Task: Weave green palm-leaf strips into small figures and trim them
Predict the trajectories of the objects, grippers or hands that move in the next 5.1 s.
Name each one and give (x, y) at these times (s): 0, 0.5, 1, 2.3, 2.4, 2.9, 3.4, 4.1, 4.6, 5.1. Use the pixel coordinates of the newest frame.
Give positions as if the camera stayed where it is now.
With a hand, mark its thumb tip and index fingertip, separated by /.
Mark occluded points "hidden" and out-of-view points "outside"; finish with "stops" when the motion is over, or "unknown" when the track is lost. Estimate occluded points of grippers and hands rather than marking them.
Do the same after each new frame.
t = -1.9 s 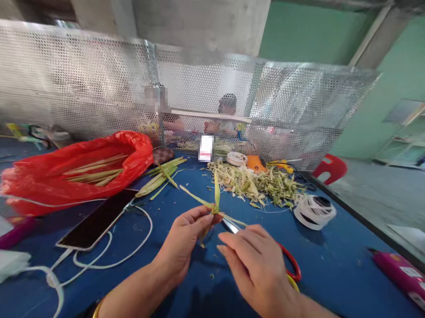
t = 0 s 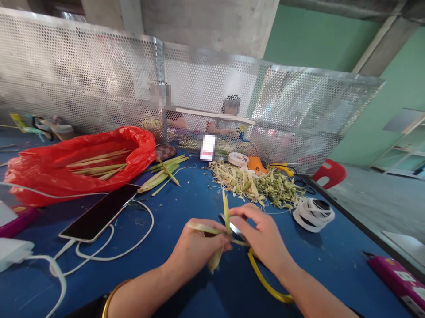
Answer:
woven green palm-leaf figure: (226, 233) (220, 223) (229, 238) (225, 225) (226, 225) (225, 223) (215, 213) (224, 225) (218, 217) (218, 220)
left hand: (230, 238)/(232, 239) (226, 220)/(226, 223) (235, 240)/(229, 253) (230, 230)/(231, 226) (228, 227)/(229, 223) (228, 226)/(228, 222) (217, 212)/(214, 215) (231, 231)/(232, 230) (222, 219)/(222, 216) (223, 221)/(223, 220)
right hand: (233, 216)/(231, 219) (233, 212)/(230, 223) (227, 225)/(230, 231) (222, 243)/(218, 250) (230, 229)/(232, 236) (229, 222)/(234, 231) (227, 229)/(226, 230) (234, 224)/(233, 232) (240, 210)/(232, 219) (240, 209)/(238, 211)

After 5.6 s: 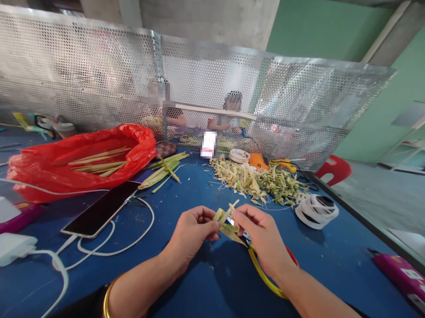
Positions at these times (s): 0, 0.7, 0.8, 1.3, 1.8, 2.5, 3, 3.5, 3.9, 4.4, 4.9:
woven green palm-leaf figure: (222, 220) (225, 219) (226, 219) (225, 220) (225, 222) (226, 229) (229, 247) (234, 246) (236, 245) (220, 211) (223, 213)
left hand: (223, 223)/(220, 220) (226, 222)/(221, 221) (226, 222)/(221, 221) (222, 222)/(221, 221) (224, 221)/(222, 221) (225, 230)/(227, 233) (226, 253)/(228, 256) (238, 250)/(233, 253) (243, 251)/(235, 260) (227, 214)/(227, 223) (231, 218)/(228, 229)
right hand: (233, 212)/(236, 226) (230, 222)/(236, 232) (231, 222)/(236, 232) (232, 218)/(233, 215) (232, 220)/(232, 219) (229, 218)/(224, 218) (228, 223)/(230, 231) (234, 214)/(235, 220) (233, 217)/(233, 223) (248, 206)/(243, 203) (215, 231)/(211, 243)

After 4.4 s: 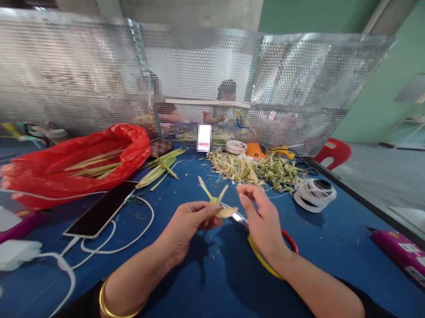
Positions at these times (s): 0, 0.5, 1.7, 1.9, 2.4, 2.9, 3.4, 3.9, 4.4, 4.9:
woven green palm-leaf figure: (216, 203) (218, 205) (215, 208) (222, 218) (221, 221) (225, 228) (226, 236) (219, 214) (217, 214) (213, 207)
left hand: (222, 205)/(223, 214) (225, 209)/(223, 219) (221, 210)/(223, 210) (231, 223)/(231, 226) (230, 222)/(229, 228) (234, 230)/(233, 235) (238, 238)/(237, 251) (226, 207)/(230, 218) (224, 208)/(223, 223) (215, 201)/(221, 210)
right hand: (243, 196)/(238, 194) (211, 223)/(209, 235) (233, 200)/(231, 201) (224, 209)/(224, 211) (226, 209)/(229, 219) (231, 202)/(230, 193) (224, 216)/(232, 224) (242, 197)/(243, 204) (226, 217)/(234, 233) (228, 215)/(219, 208)

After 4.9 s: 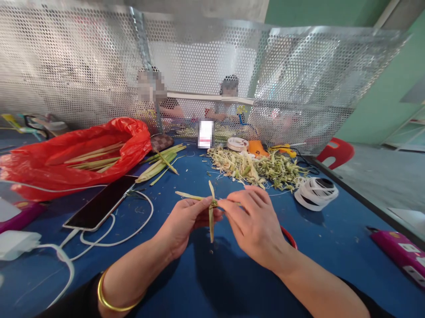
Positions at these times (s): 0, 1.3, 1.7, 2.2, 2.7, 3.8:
woven green palm-leaf figure: (213, 203) (220, 208) (215, 201) (217, 204) (215, 202) (222, 219)
left hand: (215, 197)/(221, 206) (224, 211)/(221, 205) (216, 200)/(217, 197) (225, 206)/(221, 211) (218, 197)/(216, 206) (228, 216)/(226, 223)
right hand: (228, 211)/(219, 204) (213, 245)/(209, 241) (222, 212)/(228, 212) (226, 214)/(227, 225) (231, 213)/(230, 227) (227, 205)/(230, 216)

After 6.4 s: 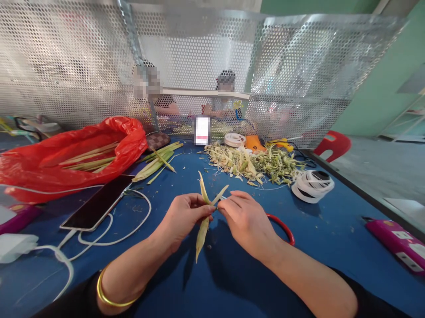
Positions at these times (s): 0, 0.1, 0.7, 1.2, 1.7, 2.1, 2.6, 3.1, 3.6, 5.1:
woven green palm-leaf figure: (209, 208) (209, 209) (215, 202) (216, 201) (218, 211) (211, 201) (220, 217) (221, 226) (219, 214) (209, 195)
left hand: (219, 209)/(214, 209) (219, 209)/(214, 211) (213, 204)/(216, 203) (212, 197)/(220, 198) (223, 208)/(221, 213) (213, 198)/(211, 202) (227, 218)/(225, 227) (223, 221)/(224, 233) (222, 212)/(221, 221) (209, 194)/(211, 194)
right hand: (226, 208)/(217, 216) (225, 209)/(219, 219) (225, 205)/(221, 211) (222, 205)/(213, 205) (221, 199)/(222, 206) (220, 207)/(224, 217) (220, 207)/(221, 208) (226, 202)/(227, 208) (228, 207)/(225, 211) (226, 197)/(225, 208)

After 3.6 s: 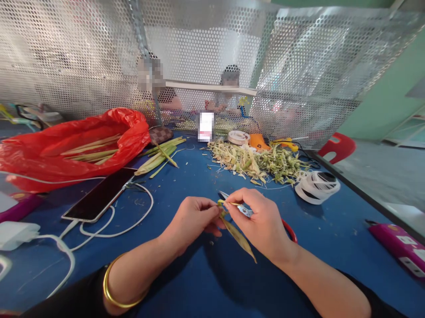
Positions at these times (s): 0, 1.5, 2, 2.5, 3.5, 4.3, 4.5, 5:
woven green palm-leaf figure: (222, 210) (212, 192) (223, 194) (218, 192) (227, 224) (222, 204) (224, 207) (231, 206)
left hand: (226, 208)/(224, 218) (213, 190)/(215, 191) (213, 189)/(214, 193) (215, 194)/(213, 193) (231, 224)/(232, 238) (225, 203)/(225, 200) (226, 206)/(227, 205) (227, 205)/(227, 189)
right hand: (232, 204)/(229, 208) (230, 194)/(228, 205) (242, 185)/(239, 195) (258, 171)/(251, 172) (225, 206)/(228, 215) (227, 195)/(227, 199) (229, 194)/(230, 200) (231, 194)/(238, 205)

